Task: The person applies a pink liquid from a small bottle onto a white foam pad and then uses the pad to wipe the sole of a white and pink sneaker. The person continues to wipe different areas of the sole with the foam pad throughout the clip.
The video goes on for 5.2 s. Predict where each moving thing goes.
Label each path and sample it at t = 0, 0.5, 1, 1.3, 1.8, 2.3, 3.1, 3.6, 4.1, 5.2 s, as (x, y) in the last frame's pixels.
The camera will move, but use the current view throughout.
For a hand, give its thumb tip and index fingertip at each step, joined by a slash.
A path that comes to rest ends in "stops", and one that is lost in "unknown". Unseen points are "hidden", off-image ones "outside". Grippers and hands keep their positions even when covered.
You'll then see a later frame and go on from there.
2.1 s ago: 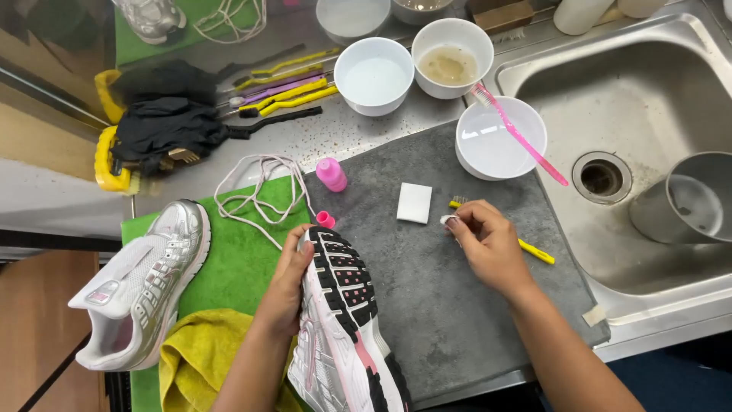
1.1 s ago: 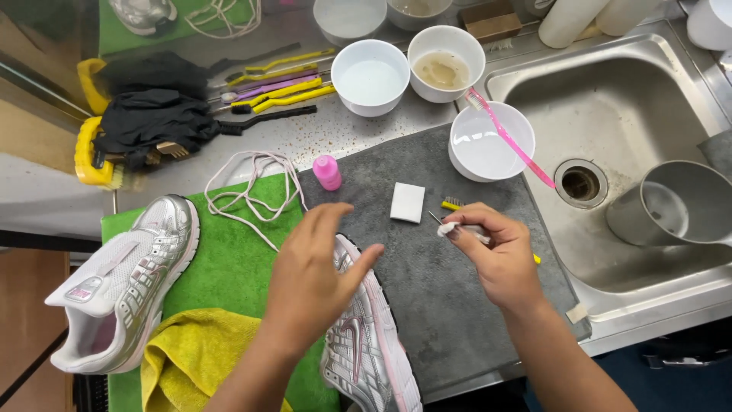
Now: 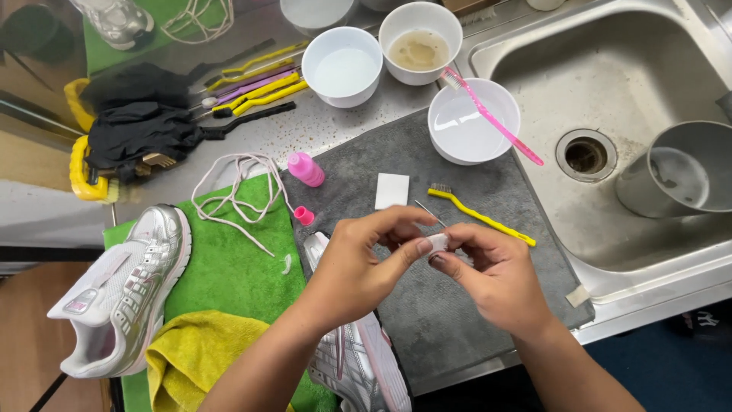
small crumpled white pad: (436, 243) (404, 215) (387, 186) (394, 181) (393, 176) (393, 178) (403, 177) (409, 174) (409, 176) (416, 169)
small pink bottle: (305, 169) (305, 169) (305, 169) (352, 188) (363, 189) (365, 188) (325, 154) (372, 186) (378, 183) (324, 166)
left hand: (426, 242)/(437, 225) (346, 210)/(332, 201) (325, 184)/(309, 160) (358, 209)/(353, 176) (363, 208)/(357, 178) (363, 205)/(356, 177) (342, 169)/(327, 140) (375, 204)/(372, 171) (377, 200)/(372, 168) (333, 239)/(291, 194)
right hand: (435, 258)/(433, 249) (400, 225)/(416, 226) (386, 191)/(398, 169) (395, 183)/(399, 177) (396, 180)/(394, 174) (394, 178)/(391, 173) (407, 183)/(408, 170) (411, 177)/(410, 171) (411, 177)/(407, 172) (419, 171)/(423, 164)

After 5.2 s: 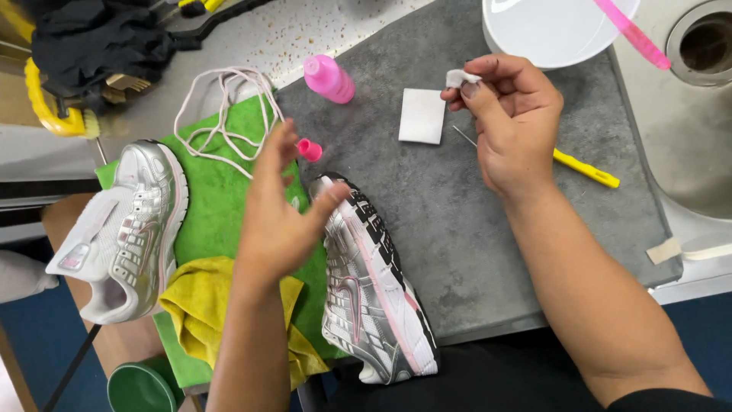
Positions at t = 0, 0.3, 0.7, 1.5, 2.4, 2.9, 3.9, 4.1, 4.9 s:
white, silver and pink sneaker: (372, 280) (363, 277) (334, 281) (338, 274) stops
small crumpled white pad: (461, 78) (448, 112) (392, 312) (387, 301) (365, 322) (375, 326) (390, 306) (371, 305) (385, 291)
left hand: (345, 187)/(289, 122) (356, 219)/(328, 177) (291, 254)/(303, 187) (303, 245)/(312, 187) (289, 248)/(306, 188) (293, 244)/(309, 185) (285, 245)/(303, 188) (286, 245)/(305, 187) (289, 252)/(306, 186)
right hand: (465, 81)/(473, 69) (443, 109)/(454, 107) (403, 312)/(397, 306) (394, 299)/(389, 298) (371, 319)/(363, 318) (383, 320)/(373, 320) (397, 301)/(388, 306) (377, 313)/(373, 303) (390, 287)/(386, 285)

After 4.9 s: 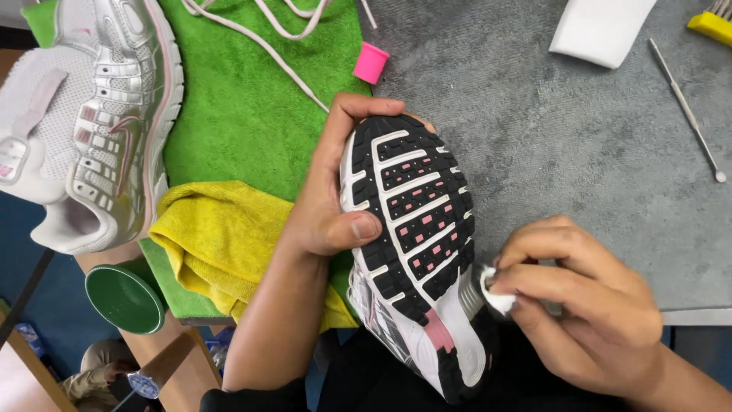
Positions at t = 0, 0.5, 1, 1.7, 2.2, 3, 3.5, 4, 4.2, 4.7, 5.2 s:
white, silver and pink sneaker: (414, 252) (414, 270) (448, 299) outside outside outside outside outside outside outside outside
small crumpled white pad: (495, 292) (498, 276) (573, 270) (604, 351) (491, 369) (535, 340) (549, 368) outside outside (573, 256) (622, 393)
thin metal pick tool: (686, 109) (686, 109) (686, 109) (686, 109) (686, 109) (649, 75) (596, 378) hidden hidden outside hidden
left hand: (376, 227)/(394, 112) (363, 247)/(397, 115) (414, 273)/(436, 119) outside/(495, 221) outside/(512, 233) (498, 383)/(501, 255) outside/(522, 274) outside/(567, 290) unknown
right hand: (505, 290)/(497, 284) (507, 280)/(500, 273) (578, 275)/(573, 264) (615, 364)/(612, 343) outside/(506, 353) (662, 87)/(664, 94) outside/(632, 352) outside outside (620, 282)/(613, 255) outside/(643, 389)

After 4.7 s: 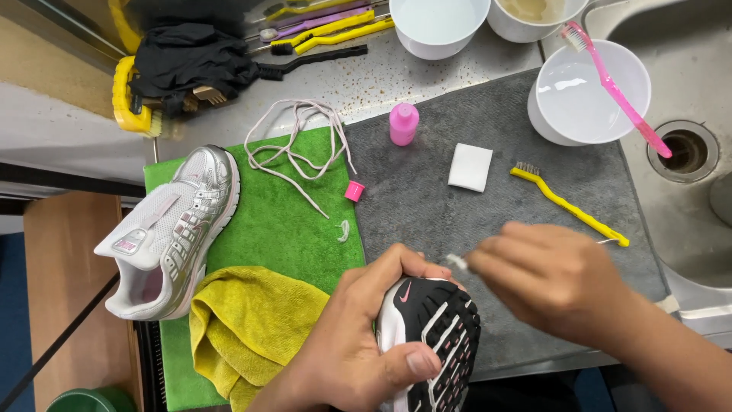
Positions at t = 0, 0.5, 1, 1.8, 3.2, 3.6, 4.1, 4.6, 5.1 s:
small crumpled white pad: (456, 262) (460, 287) (465, 284) (475, 277) (467, 243) (458, 248) (489, 260) (474, 267) (478, 300)
thin metal pick tool: (538, 252) (547, 275) (573, 278) (541, 284) (548, 262) (540, 264) (547, 276) (554, 286) (566, 297)
left hand: (434, 359)/(442, 292) (450, 319)/(446, 279) (454, 313)/(446, 272) (455, 306)/(446, 269) (453, 277)/(448, 257) (446, 276)/(444, 258) (422, 293)/(437, 262) (436, 289)/(441, 266) (426, 288)/(435, 261)
right hand: (477, 270)/(474, 260) (485, 305)/(466, 284) (494, 295)/(483, 273) (492, 324)/(455, 297) (468, 278)/(466, 266) (452, 283)/(476, 293) (514, 277)/(488, 260) (485, 301)/(470, 284) (504, 307)/(489, 299)

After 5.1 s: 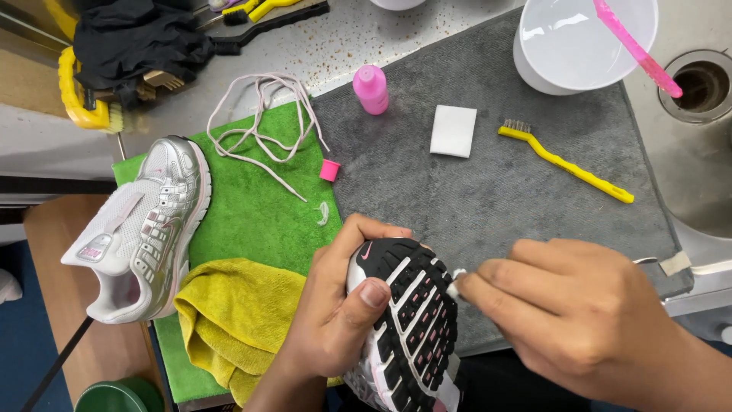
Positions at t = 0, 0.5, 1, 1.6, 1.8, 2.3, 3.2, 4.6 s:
white, silver and pink sneaker: (403, 332) (404, 330) (399, 325) (398, 323) (396, 319) (402, 322) (405, 313) (395, 305)
small crumpled white pad: (455, 284) hidden hidden hidden (455, 275) (457, 285) (459, 302) (449, 297)
thin metal pick tool: (555, 272) (530, 263) (529, 280) (522, 277) (539, 262) (519, 276) (531, 274) (524, 285)
left hand: (381, 285)/(407, 244) (390, 269)/(405, 243) (389, 260)/(398, 238) (385, 245)/(395, 235) (373, 241)/(390, 224) (387, 238)/(392, 229) (377, 233)/(394, 223) (348, 241)/(379, 225)
right hand: (483, 291)/(468, 282) (460, 284)/(450, 275) (462, 293)/(457, 295) (455, 286)/(452, 284) (475, 266)/(465, 263) (451, 282)/(457, 295) (472, 287)/(467, 283) (463, 285)/(462, 288)

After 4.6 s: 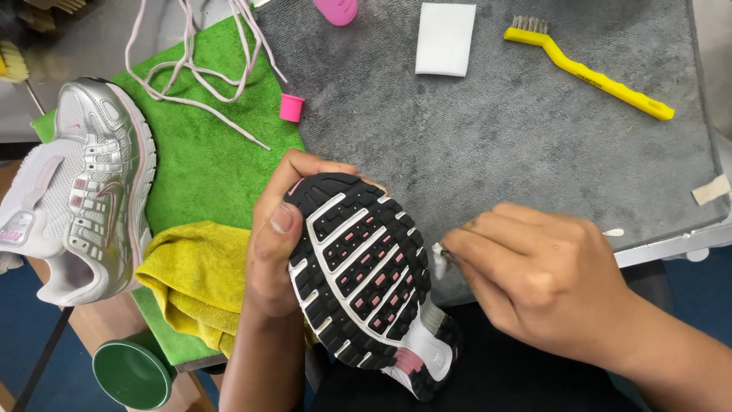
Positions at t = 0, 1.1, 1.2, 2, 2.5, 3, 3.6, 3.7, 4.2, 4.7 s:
white, silver and pink sneaker: (368, 284) (374, 286) (371, 283) (373, 289) (376, 289) (359, 287) (372, 284) (374, 284) (379, 283) (372, 268)
small crumpled white pad: (439, 259) (429, 257) (428, 257) (424, 238) (423, 239) (435, 254) (428, 245) (436, 249) hidden hidden
thin metal pick tool: (531, 241) (521, 239) (521, 234) (523, 223) (517, 220) (518, 224) (527, 234) (537, 234) (525, 240) (512, 248)
left hand: (294, 212)/(346, 180) (324, 209)/(359, 183) (305, 211)/(349, 179) (303, 231)/(355, 191) (314, 221)/(356, 183) (278, 223)/(331, 190) (313, 220)/(347, 187) (315, 214)/(347, 183) (345, 195)/(370, 179) (317, 179)/(346, 167)
right hand: (457, 244)/(455, 247) (454, 262)/(454, 261) (450, 250)/(452, 254) (456, 227)/(445, 236) (448, 233)/(439, 234) (452, 238)/(447, 241) (451, 242)/(449, 243) (468, 241)/(458, 246) (451, 265)/(464, 278) (436, 263)/(438, 263)

